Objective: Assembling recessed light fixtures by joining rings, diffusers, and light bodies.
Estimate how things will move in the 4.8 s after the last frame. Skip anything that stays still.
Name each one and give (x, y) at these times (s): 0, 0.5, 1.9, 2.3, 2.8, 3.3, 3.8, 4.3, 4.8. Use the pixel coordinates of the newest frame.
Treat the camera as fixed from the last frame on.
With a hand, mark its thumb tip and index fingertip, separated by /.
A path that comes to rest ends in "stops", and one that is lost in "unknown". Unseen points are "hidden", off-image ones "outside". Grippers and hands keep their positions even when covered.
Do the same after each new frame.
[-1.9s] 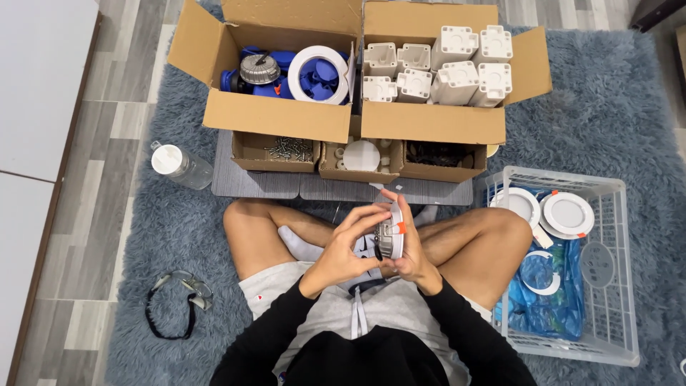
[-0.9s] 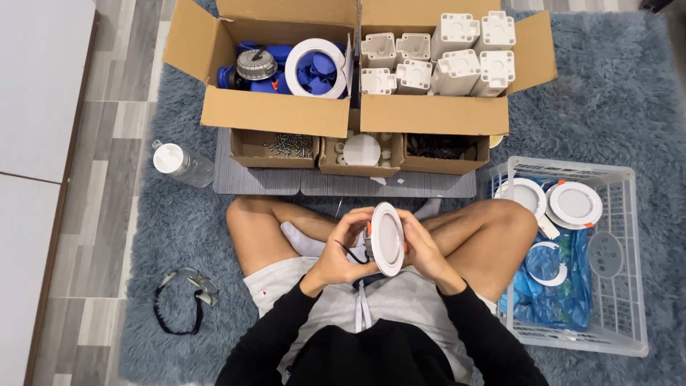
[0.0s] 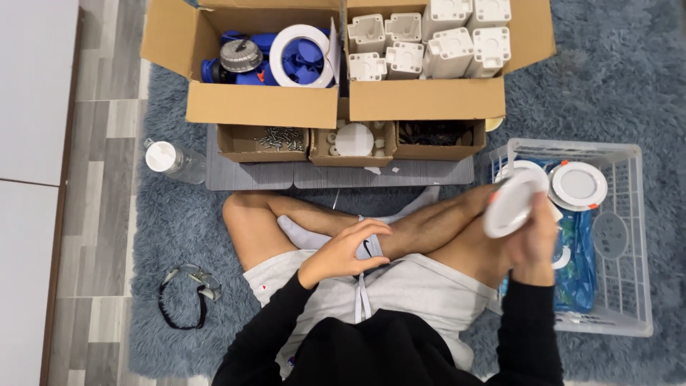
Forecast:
round white downlight with orange clips: (511, 205) (667, 188) hidden hidden hidden hidden hidden hidden hidden
white trim ring: (302, 58) (302, 58) (302, 58) (302, 58) (313, 63) (311, 60) (381, 71) (389, 96) (388, 99)
left hand: (387, 260)/(391, 233) (364, 247)/(368, 227) (348, 246)/(347, 228) (345, 199)/(349, 179) (297, 63)/(291, 36) (295, 52)/(294, 34) (374, 86)/(380, 91) (398, 119)/(398, 117) (375, 167)/(371, 148)
right hand: (541, 196)/(523, 180) (674, 220)/(665, 197) (550, 185)/(560, 179) (481, 186)/(494, 184) (486, 186)/(498, 185) (487, 184)/(499, 184) (485, 185)/(497, 185) stops

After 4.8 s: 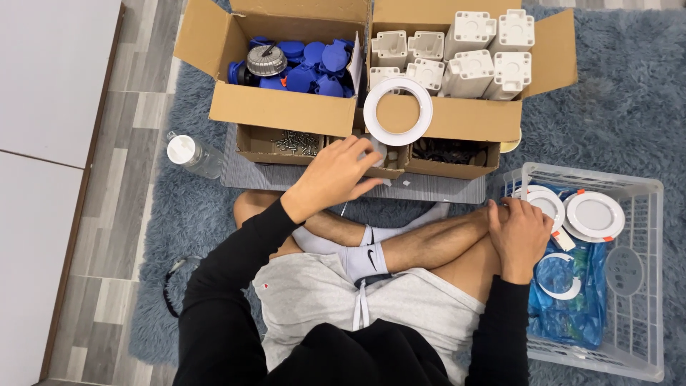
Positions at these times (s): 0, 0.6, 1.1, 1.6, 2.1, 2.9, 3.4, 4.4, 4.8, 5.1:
white diffuser disc: (374, 151) (375, 150) (375, 149) (366, 154) (400, 198) (404, 111) (403, 112) (401, 114) (403, 113) (406, 109)
left hand: (380, 177)/(378, 158) (378, 194)/(374, 170) (376, 201)/(361, 172) (352, 202)/(352, 165) (387, 237)/(389, 200) (382, 152)/(378, 126) (383, 153)/(380, 131) (383, 156)/(380, 133) (367, 146)/(368, 130) (297, 65)/(288, 45)
right hand: (489, 203)/(502, 202) (489, 203)/(502, 203) (490, 203)/(502, 204) (494, 205)/(499, 206) (387, 222)/(401, 197) (392, 129)/(403, 105) (392, 132)/(401, 108) (390, 133)/(398, 110) (389, 133)/(395, 114) (392, 134)/(402, 127)

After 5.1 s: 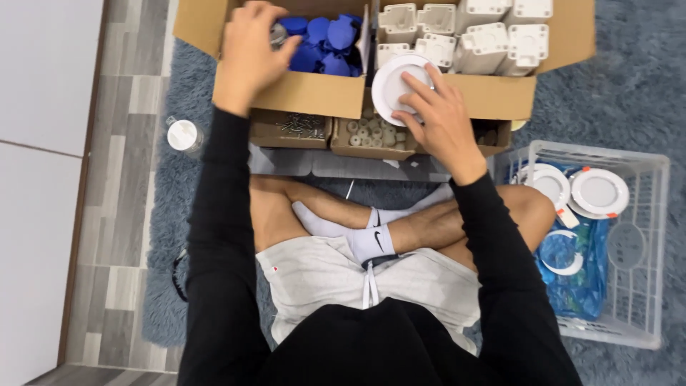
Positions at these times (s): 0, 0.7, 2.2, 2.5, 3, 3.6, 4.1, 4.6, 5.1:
grey finned light body with black wire: (274, 35) (270, 23) (409, 118) (409, 103) (410, 90) (410, 89) (406, 90) (409, 97) (407, 97)
left hand: (294, 40)/(284, 18) (295, 40)/outside (397, 140)/(394, 95) (398, 124)/(396, 80) (398, 111)/(396, 77) (401, 104)/(399, 74) (399, 107)/(394, 77) (405, 120)/(416, 76) (404, 123)/(417, 72)
right hand: (396, 113)/(407, 105) (402, 120)/(410, 111) (434, 112)/(432, 103) (430, 104)/(433, 84) (426, 91)/(426, 77) (428, 87)/(429, 73) (423, 90)/(426, 81) stops

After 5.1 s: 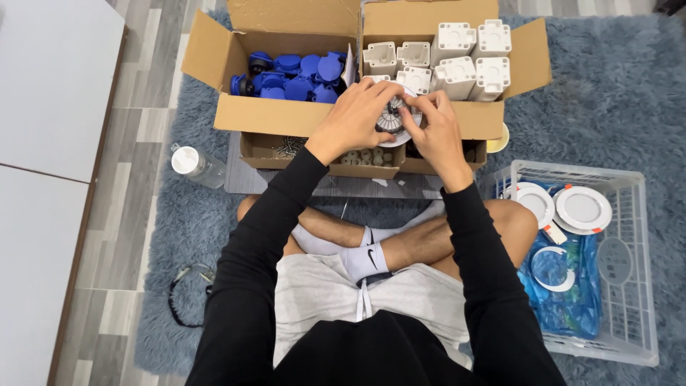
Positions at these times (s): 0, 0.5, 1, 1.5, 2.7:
white trim ring: (394, 116) (411, 174) (375, 243) (378, 239) (380, 233)
grey finned light body with black wire: (391, 115) (388, 174) (364, 244) (369, 240) (369, 235)
left hand: (391, 140)/(400, 94) (397, 204)/(400, 147) (374, 271)/(371, 222) (381, 264)/(375, 219) (379, 258)/(374, 210)
right hand: (401, 110)/(405, 102) (405, 220)/(426, 135) (367, 277)/(370, 205) (376, 260)/(375, 205) (393, 250)/(379, 200)

